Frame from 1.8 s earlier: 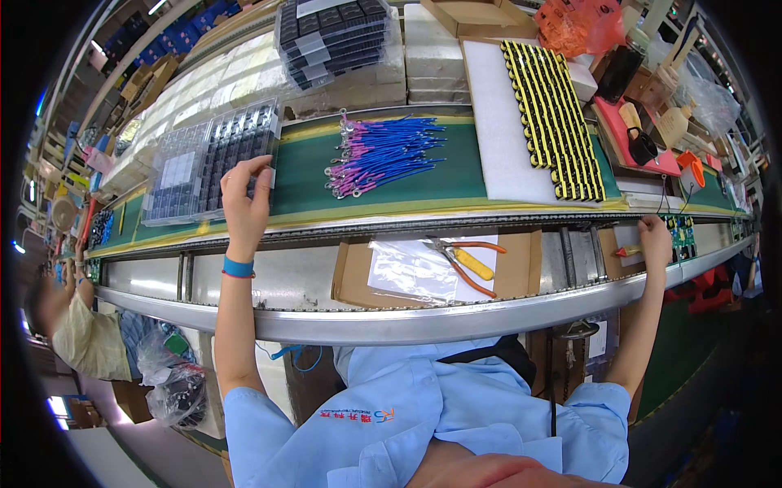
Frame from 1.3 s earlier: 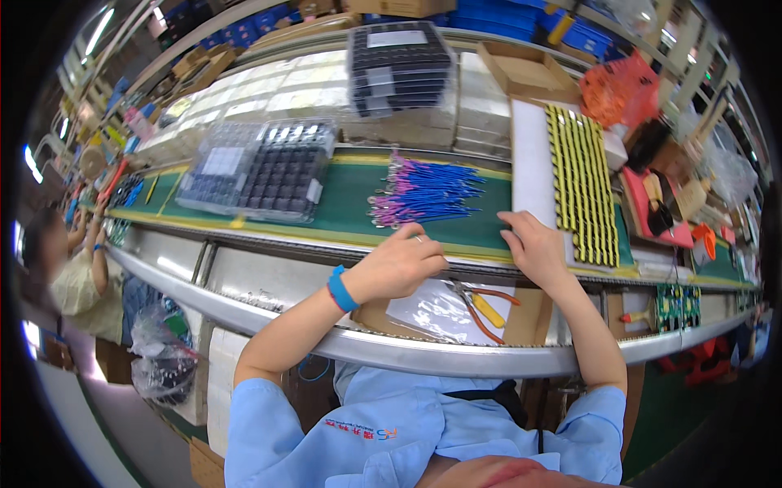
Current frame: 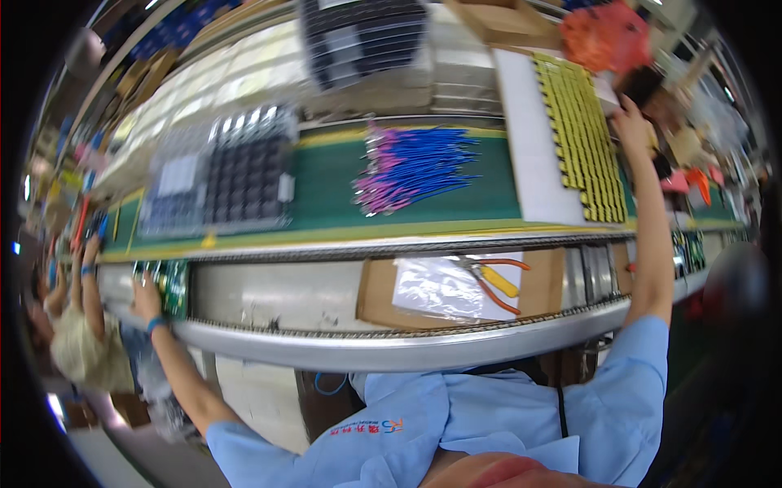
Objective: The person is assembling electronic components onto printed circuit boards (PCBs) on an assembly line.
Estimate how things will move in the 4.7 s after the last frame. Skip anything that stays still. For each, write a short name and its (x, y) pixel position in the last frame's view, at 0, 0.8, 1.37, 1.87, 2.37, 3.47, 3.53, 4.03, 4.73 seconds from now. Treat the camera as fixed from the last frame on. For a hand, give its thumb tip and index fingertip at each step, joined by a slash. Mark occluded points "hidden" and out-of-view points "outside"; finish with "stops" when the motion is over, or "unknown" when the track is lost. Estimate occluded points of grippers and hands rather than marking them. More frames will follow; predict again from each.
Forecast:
green circuit board panel: (162, 288) (193, 273) (351, 274) (445, 280) stops
empty clear plastic tray with label: (217, 173) (217, 173) (217, 173) (217, 173) (217, 173) (244, 161) (249, 159) (411, 162) (659, 383)
left hand: (158, 258)/(144, 258) (179, 260)/(168, 256) (334, 301)/(301, 262) (327, 229)/(302, 217) (189, 202)/(183, 204) (205, 197)/(215, 194) (195, 205)/(206, 196) (257, 275)/(230, 201) (421, 208)/(424, 168)
right hand: (627, 114)/(635, 105) (607, 90)/(608, 77) (522, 113)/(524, 83) (505, 150)/(501, 124) (497, 151)/(493, 130) (552, 211)/(544, 192) (564, 214)/(556, 194) (538, 263)/(522, 167) (670, 402)/(667, 390)

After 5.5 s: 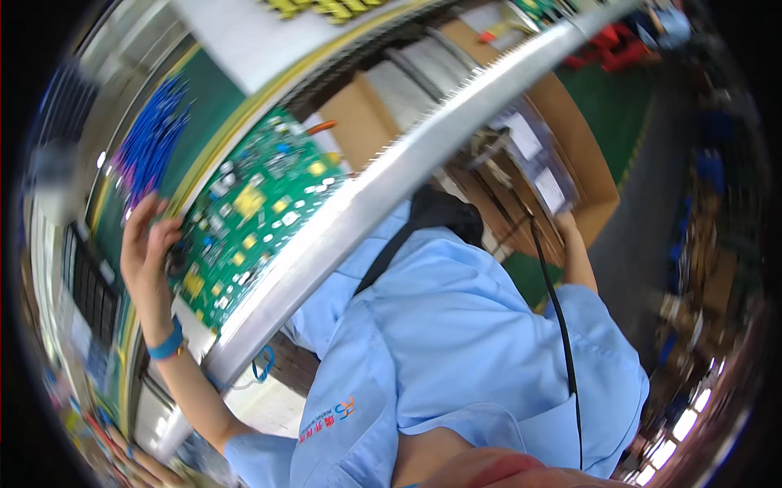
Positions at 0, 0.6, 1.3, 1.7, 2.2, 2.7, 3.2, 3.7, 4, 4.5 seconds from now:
green circuit board panel with wires: (538, 10) (521, 7) stops
black cube relay: hidden hidden hidden hidden hidden hidden hidden hidden (98, 314) (184, 303)
black cube relay: hidden hidden hidden hidden hidden hidden hidden hidden (96, 326) (177, 323)
left hand: (157, 222)/(152, 194) (140, 229)/(141, 208) (117, 318)/(97, 298) (117, 314)/(97, 294) (125, 295)/(103, 276) (126, 294)/(103, 274) (125, 280)/(102, 257) (108, 278)/(85, 260) (84, 331)/(83, 302) (201, 319)/(180, 277)
right hand: (556, 212)/(562, 213) (521, 5)/outside (197, 86)/(173, 81) (128, 218)/(107, 225) (105, 234)/(94, 241) (113, 223)/(105, 228) (107, 203)/(105, 208) (127, 252)/(90, 246) (121, 259)/(108, 252) (123, 259)/(119, 246)

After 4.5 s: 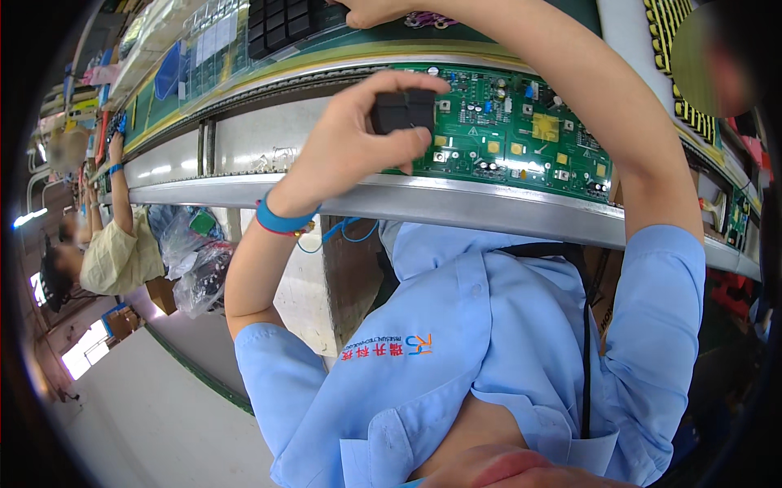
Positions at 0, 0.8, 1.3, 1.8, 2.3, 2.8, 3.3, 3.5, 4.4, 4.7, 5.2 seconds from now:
black cube relay: (419, 110) (446, 137) (462, 156) stops
black cube relay: (389, 113) (419, 135) (438, 149) (420, 128) (409, 149) stops
black cube relay: hidden (583, 90) (545, 168) stops
black cube relay: hidden (625, 105) (616, 128) (606, 150) (595, 170) (603, 181) (583, 173) stops
left hand: (424, 140)/(438, 89) (455, 177)/(475, 141) (453, 173)/(482, 124) (446, 164)/(442, 91) (406, 169)/(416, 128) (400, 173)/(417, 133) (404, 175)/(421, 135) (406, 146)/(418, 106) outside outside (534, 49)/(541, 41)
right hand: (361, 11)/(362, 0) (587, 113)/(554, 70) (550, 187)/(531, 131) (544, 192)/(532, 142) (592, 192)/(581, 135) (595, 204)/(587, 152) (590, 193)/(585, 157) (591, 202)/(588, 166) (667, 72)/(669, 46) (666, 80)/(666, 55) (664, 76)/(667, 54)

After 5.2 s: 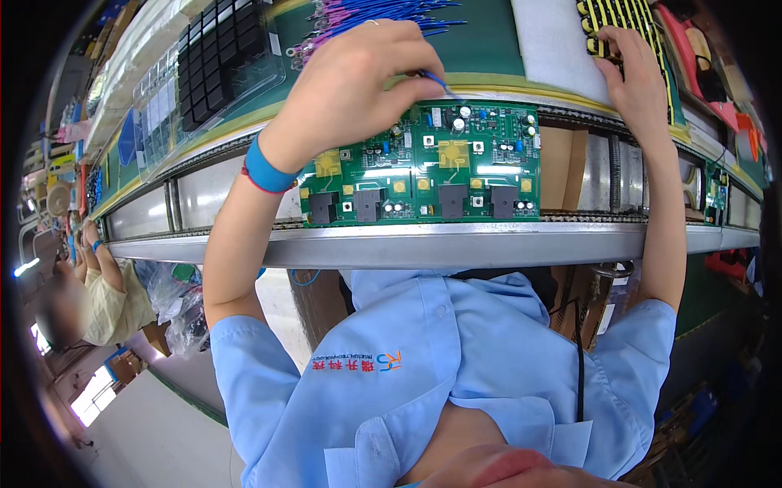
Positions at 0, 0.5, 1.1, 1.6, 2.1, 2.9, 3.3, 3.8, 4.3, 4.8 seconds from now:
blue wire with pink ring terminal: (430, 77) (424, 98) (369, 45) (366, 46) (396, 73) stops
blue wire with pink ring terminal: hidden hidden hidden hidden (436, 82) (245, 91) (259, 87) (321, 111) (314, 97) (318, 97)
small yellow and black transformer: (598, 46) (599, 47) (537, 100) (518, 123) (513, 126) (519, 125) stops
small yellow and black transformer: hidden hidden hidden hidden hidden (606, 35) (616, 34) (455, 116) (426, 115) (427, 114)
left hand: (425, 74)/(430, 63) (411, 101)/(417, 91) (417, 111)/(421, 100) (417, 107)/(420, 99) (428, 86)/(436, 35) (300, 109)/(293, 108) (296, 124)/(293, 117) (290, 90)/(294, 83) (261, 93)/(251, 84) (268, 102)/(264, 90)
right hand: (603, 58)/(603, 32) (604, 56)/(600, 32) (547, 116)/(540, 80) (533, 136)/(521, 107) (533, 134)/(517, 99) (599, 42)/(591, 16) (602, 33)/(595, 6) (431, 135)/(410, 95) (400, 137)/(389, 111) (401, 137)/(391, 108)

